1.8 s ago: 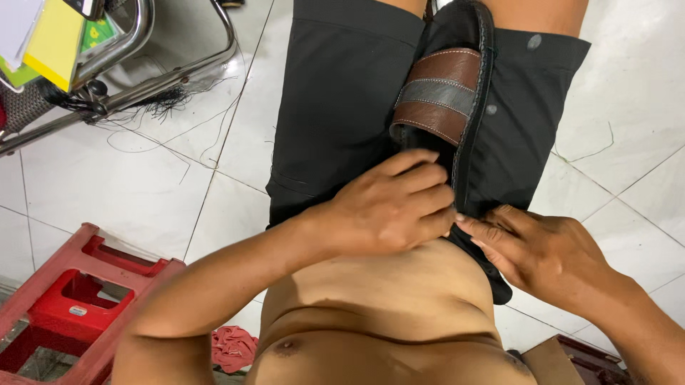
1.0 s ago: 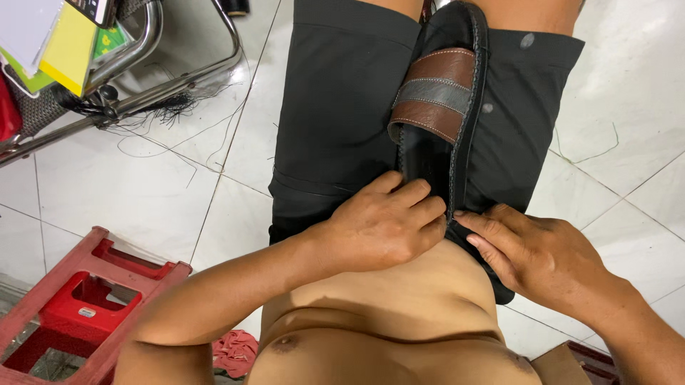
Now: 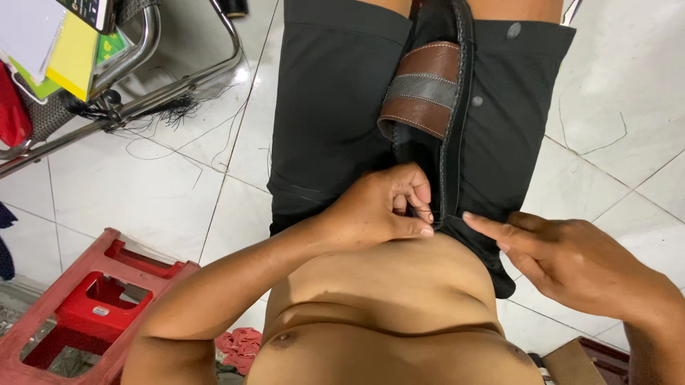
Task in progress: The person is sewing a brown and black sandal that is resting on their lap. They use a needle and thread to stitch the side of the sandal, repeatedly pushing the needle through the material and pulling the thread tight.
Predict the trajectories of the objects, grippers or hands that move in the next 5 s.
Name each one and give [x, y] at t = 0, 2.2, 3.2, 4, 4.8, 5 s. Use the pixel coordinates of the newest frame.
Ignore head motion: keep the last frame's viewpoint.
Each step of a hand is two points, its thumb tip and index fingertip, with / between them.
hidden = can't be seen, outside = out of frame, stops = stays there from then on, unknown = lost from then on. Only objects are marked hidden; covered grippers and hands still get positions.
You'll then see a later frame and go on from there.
brown and black sandal: [426, 112] [441, 128] [440, 102] [442, 105] [431, 100] [432, 106]
wooden-handled sewing awl: [462, 217] [651, 199] [497, 223] [458, 207] [486, 208] [478, 205]
black sewing thread: [441, 215] [610, 172] [456, 214] [381, 197] [423, 200] [433, 200]
left hand: [432, 234]/[423, 206] [342, 192]/[337, 193] [447, 211]/[412, 191] [394, 170]/[397, 128] [453, 179]/[442, 186] [429, 203]/[411, 216]
right hand: [508, 252]/[468, 217] [635, 178]/[647, 167] [462, 229]/[456, 226] [500, 227]/[459, 201] [479, 225]/[457, 201] [481, 222]/[453, 199]

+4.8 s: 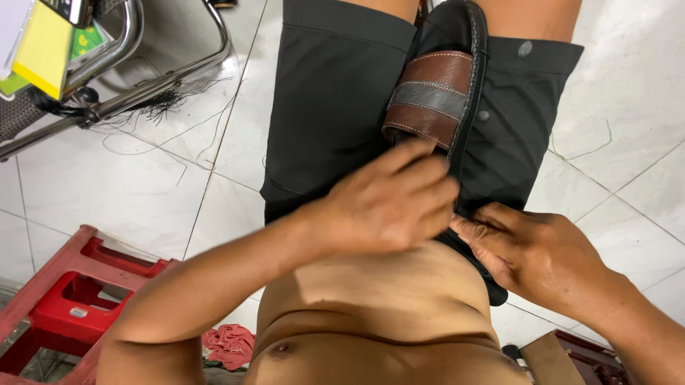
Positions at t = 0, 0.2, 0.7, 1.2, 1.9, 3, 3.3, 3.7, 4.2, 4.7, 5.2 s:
brown and black sandal: [433, 118] [432, 120] [433, 118] [433, 116] [438, 119] [438, 119] [438, 119] [437, 112] [438, 113] [446, 110] [440, 110]
wooden-handled sewing awl: [482, 224] [474, 220] [475, 219] [480, 223] [509, 257] [662, 176] [499, 236] [493, 234] [515, 230] [455, 213] [484, 214]
black sewing thread: [420, 217] [430, 217] [430, 214] [437, 211] [433, 228] [536, 188] [440, 227] [445, 225] [427, 215] stops
left hand: [455, 202]/[441, 206] [425, 219]/[406, 231] [428, 226]/[424, 216] [449, 233]/[432, 205] [401, 210]/[392, 222] [298, 150]/[293, 135] [421, 251]/[390, 240] [434, 230]/[415, 201] [409, 258]/[355, 240] [436, 188]/[453, 159] [461, 158]/[451, 167]
right hand: [474, 240]/[453, 217] [476, 237]/[449, 214] [474, 238]/[452, 214] [477, 237]/[470, 189] [468, 241]/[476, 236] [646, 151]/[655, 136] [469, 231]/[469, 210] [455, 235]/[452, 234] [521, 242]/[486, 200] [493, 235]/[458, 205] [499, 232]/[456, 201]

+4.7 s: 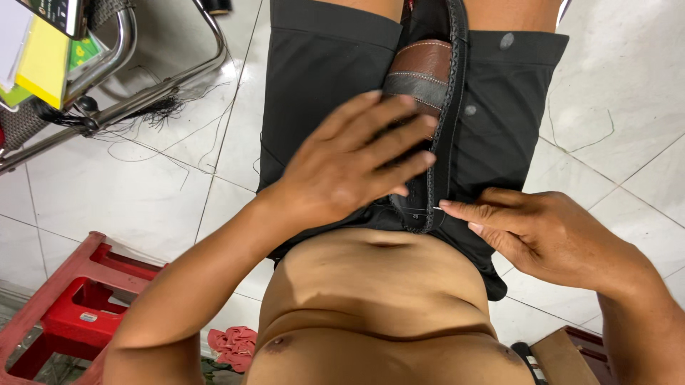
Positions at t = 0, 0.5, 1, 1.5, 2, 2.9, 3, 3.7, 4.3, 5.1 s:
wooden-handled sewing awl: [441, 209] [472, 209] [462, 208] [460, 206] [509, 217] [501, 239] [497, 236] [602, 208] [636, 178] [476, 217]
black sewing thread: [412, 211] [411, 207] [410, 203] [416, 202] [445, 207] [426, 213] [422, 208] [496, 199] [537, 161] [437, 223]
left hand: [420, 185]/[432, 155] [443, 154]/[435, 163] [402, 199]/[390, 217] [412, 204]/[417, 196] [423, 234]/[420, 197] [387, 200]/[390, 210] [392, 206]/[381, 219] [419, 213]/[409, 213] [304, 174]/[282, 132] [421, 214]/[388, 191]
right hand: [479, 229]/[443, 201] [487, 226]/[443, 197] [467, 224]/[434, 200] [459, 226]/[438, 200] [516, 242]/[476, 207] [461, 232]/[467, 219] [457, 232]/[465, 226] [666, 157]/[663, 186] [619, 142]/[619, 137] [446, 220]/[441, 215]

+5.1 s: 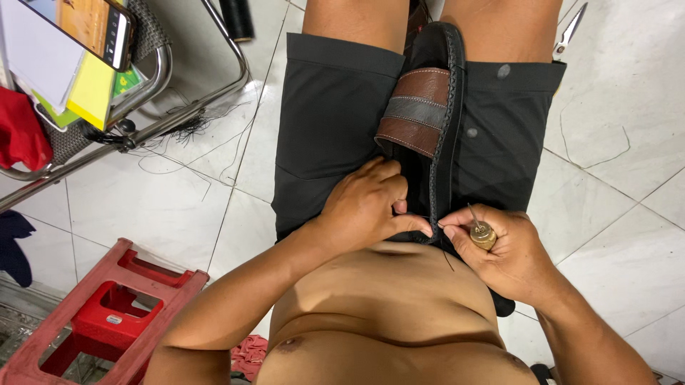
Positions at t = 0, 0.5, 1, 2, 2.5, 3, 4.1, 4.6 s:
brown and black sandal: [423, 130] [442, 135] outside outside outside [649, 216] [457, 182] [475, 186]
wooden-handled sewing awl: [482, 233] [517, 180] outside outside outside hidden [487, 250] [502, 300]
black sewing thread: [443, 237] [500, 316] outside hidden hidden hidden [298, 236] [292, 230]
left hand: [428, 228]/[396, 207] [409, 324]/[420, 273] outside outside outside outside [226, 215]/[230, 220] [446, 246]/[491, 255]
right hand: [453, 235]/[448, 230] [472, 173]/[539, 103] outside outside outside [609, 261]/[621, 243] [455, 235]/[495, 211] [513, 319]/[480, 288]

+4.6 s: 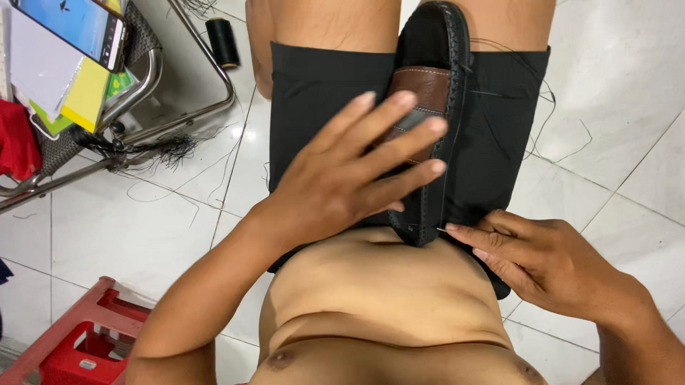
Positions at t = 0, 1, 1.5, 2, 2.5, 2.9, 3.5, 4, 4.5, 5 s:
brown and black sandal: [426, 120] [439, 107] [420, 113] [429, 119] [417, 119] [439, 114] [430, 120] [429, 120] [432, 121] [423, 118]
wooden-handled sewing awl: [471, 234] [485, 223] [474, 217] [455, 209] [465, 212] [470, 215] [480, 222] [526, 262] [454, 262] [647, 237]
black sewing thread: [269, 191] [256, 175] [333, 193] [421, 214] [394, 247] [419, 215] [425, 211] [471, 254] [415, 240] [561, 212]
left hand: [412, 189]/[441, 161] [456, 156]/[451, 159] [427, 202]/[416, 204] [408, 210]/[395, 231] [386, 255]/[382, 261] [418, 217]/[417, 216] [438, 235]/[422, 205] [401, 226]/[418, 221] [410, 239]/[408, 239] [373, 217]/[380, 212]
right hand: [485, 253]/[449, 225] [490, 235]/[448, 213] [468, 232]/[450, 218] [465, 223]/[449, 208] [468, 224]/[457, 210] [462, 230]/[447, 212] [476, 233]/[468, 189] [493, 273]/[509, 264] [421, 261]/[423, 254] outside

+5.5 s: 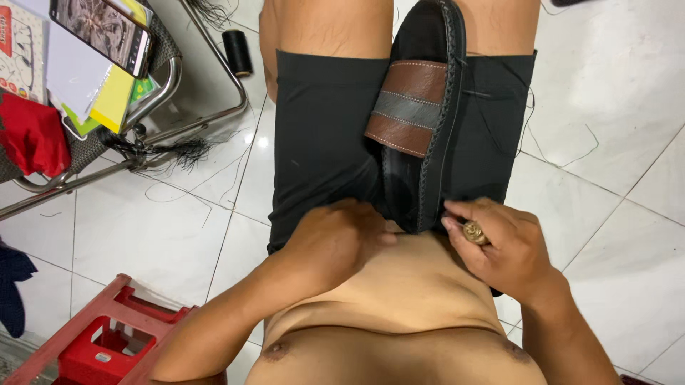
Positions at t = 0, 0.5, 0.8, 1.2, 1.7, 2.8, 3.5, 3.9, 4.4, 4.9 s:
brown and black sandal: [415, 115] [413, 113] [411, 114] [417, 111] [431, 104] [438, 109] [449, 107] [430, 118] [423, 120] [412, 123]
wooden-handled sewing awl: [473, 232] [469, 226] [468, 240] [468, 207] [476, 204] [454, 203] [458, 206] [449, 208] [454, 205] [486, 220]
black sewing thread: [433, 219] [423, 217] [422, 230] [328, 192] [328, 192] hidden hidden [393, 206] [419, 209] [409, 212]
left hand: [392, 238]/[387, 230] [413, 219]/[380, 206] [425, 254]/[423, 217] [238, 130]/[203, 127] [439, 149]/[447, 142] [452, 142]/[437, 160] [461, 145]/[455, 155] [388, 203]/[376, 224] [408, 212]/[417, 206] [411, 230]/[399, 206]
right hand: [447, 218]/[447, 207] [438, 223]/[433, 218] [440, 248]/[433, 233] [472, 221]/[442, 201] [479, 225]/[440, 200] [466, 215]/[451, 208] [467, 215]/[457, 204] [447, 224]/[425, 205] [453, 222]/[433, 203] [483, 242]/[444, 216]

